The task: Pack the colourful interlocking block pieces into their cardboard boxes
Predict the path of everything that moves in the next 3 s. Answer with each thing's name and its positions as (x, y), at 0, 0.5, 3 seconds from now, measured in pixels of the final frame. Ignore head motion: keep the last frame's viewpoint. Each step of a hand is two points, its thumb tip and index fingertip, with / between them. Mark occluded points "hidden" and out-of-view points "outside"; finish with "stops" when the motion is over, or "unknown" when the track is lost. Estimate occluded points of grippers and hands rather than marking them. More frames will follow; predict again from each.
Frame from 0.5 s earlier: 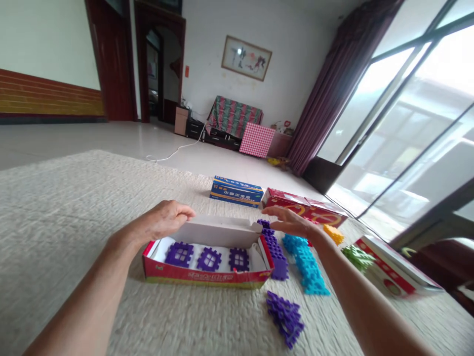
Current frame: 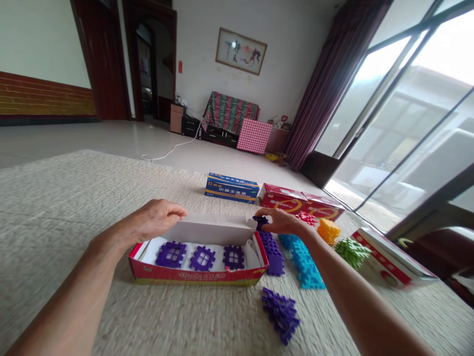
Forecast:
purple open-centre block piece: (261, 222) (260, 211) (257, 215)
right hand: (264, 227)/(254, 217) (264, 218)/(256, 204) (249, 223)/(250, 210)

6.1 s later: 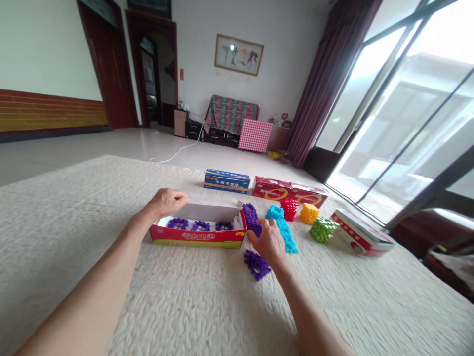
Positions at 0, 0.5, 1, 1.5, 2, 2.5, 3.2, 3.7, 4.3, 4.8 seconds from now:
purple solid square block piece: (256, 230) (254, 231) (260, 229) (224, 217) (225, 209) (225, 202) (227, 202) (225, 209) (208, 214) (176, 221)
left hand: (183, 200)/(186, 204) (183, 201)/(188, 205) (181, 202)/(187, 205) (177, 203)/(185, 205) (177, 203)/(185, 206) (178, 202)/(187, 205) (178, 202)/(187, 204) (179, 202)/(187, 204) (175, 199)/(186, 199) (173, 198)/(186, 198)
right hand: (252, 230)/(257, 221) (251, 232)/(257, 223) (251, 228)/(260, 219) (216, 218)/(222, 208) unknown

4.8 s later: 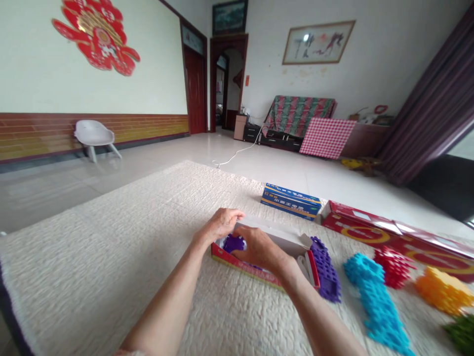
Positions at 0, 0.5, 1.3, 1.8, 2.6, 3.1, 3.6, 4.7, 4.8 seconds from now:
purple arch-opening block piece: hidden hidden (330, 285) (322, 281) (274, 245) (252, 249) (254, 257) stops
purple solid square block piece: hidden hidden hidden hidden hidden hidden (330, 282) (324, 251) (305, 251)
right hand: (237, 248)/(233, 241) (246, 237)/(243, 234) (336, 297)/(324, 273) (325, 291)/(321, 271) (271, 249)/(270, 235) (250, 249)/(253, 239) (341, 256)/(332, 253) (316, 253)/(322, 245) (298, 251)/(302, 241)

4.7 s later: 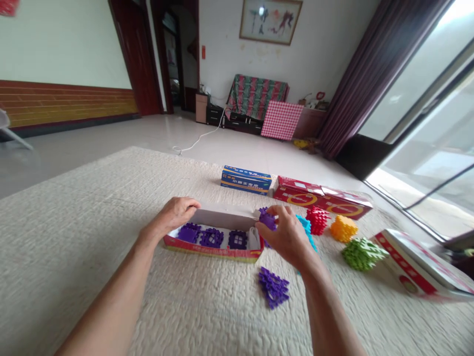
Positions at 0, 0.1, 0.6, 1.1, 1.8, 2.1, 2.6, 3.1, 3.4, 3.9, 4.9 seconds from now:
purple solid square block piece: (267, 220) (253, 223) (235, 236) (239, 239) stops
purple solid square block piece: hidden hidden hidden (271, 238) (273, 230) (264, 217) (191, 228) stops
purple arch-opening block piece: hidden hidden hidden hidden hidden hidden hidden hidden hidden (270, 234) (271, 220)
left hand: (194, 208)/(202, 210) (193, 208)/(202, 209) (192, 208)/(202, 210) (195, 208)/(202, 210) (194, 208)/(202, 211) (190, 203)/(201, 203) (187, 200)/(198, 195) (188, 201)/(198, 197) (190, 205)/(199, 204) (195, 206)/(199, 207) (197, 208)/(205, 209)
right hand: (261, 223)/(266, 215) (246, 225)/(250, 215) (228, 235)/(235, 227) (280, 227)/(282, 227) (271, 233)/(278, 225) (259, 218)/(263, 211) (182, 232)/(191, 221) (209, 220)/(208, 220) (263, 220)/(259, 218) (280, 239)/(273, 226) (280, 216)/(276, 213)

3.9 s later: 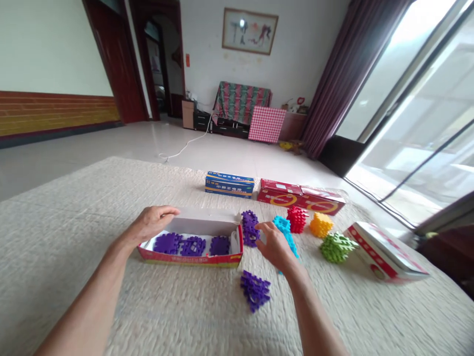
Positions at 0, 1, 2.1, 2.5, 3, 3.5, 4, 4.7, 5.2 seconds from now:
purple arch-opening block piece: (251, 236) (250, 223) (199, 240) stops
purple square frame block piece: hidden hidden (252, 231) (250, 225) (250, 222) (222, 236) (219, 240) stops
left hand: (173, 215)/(179, 215) (176, 217)/(185, 217) (182, 212)/(188, 213) stops
right hand: (261, 240)/(254, 228) (258, 218)/(255, 216) (261, 220)/(258, 219) (246, 231)/(255, 223) (255, 224)/(258, 216) (226, 241)/(214, 231) (234, 228)/(225, 221) (221, 235)/(218, 234) (224, 233)/(222, 235)

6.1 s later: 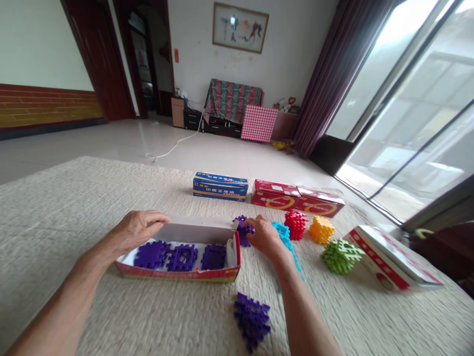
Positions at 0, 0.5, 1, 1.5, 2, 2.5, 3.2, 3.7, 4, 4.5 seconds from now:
purple solid square block piece: (245, 235) (244, 238) (247, 257) (258, 239) (158, 250) (150, 253) stops
purple square frame block piece: hidden hidden (242, 227) (242, 227) (242, 227) (243, 226) (244, 225) (244, 211) (178, 249) (175, 257)
left hand: (163, 224)/(169, 224) (163, 224)/(170, 224) (162, 223)/(170, 224) (160, 221)/(171, 221) (154, 211)/(166, 205) (155, 212)/(167, 207) (161, 214)/(167, 209) stops
right hand: (253, 234)/(243, 225) (253, 237)/(245, 237) (247, 255)/(245, 249) (254, 246)/(253, 237) (160, 258)/(158, 247) (185, 220)/(186, 221) (251, 228)/(236, 219) (248, 219)/(243, 205) (184, 259)/(180, 244) (200, 237)/(199, 232)

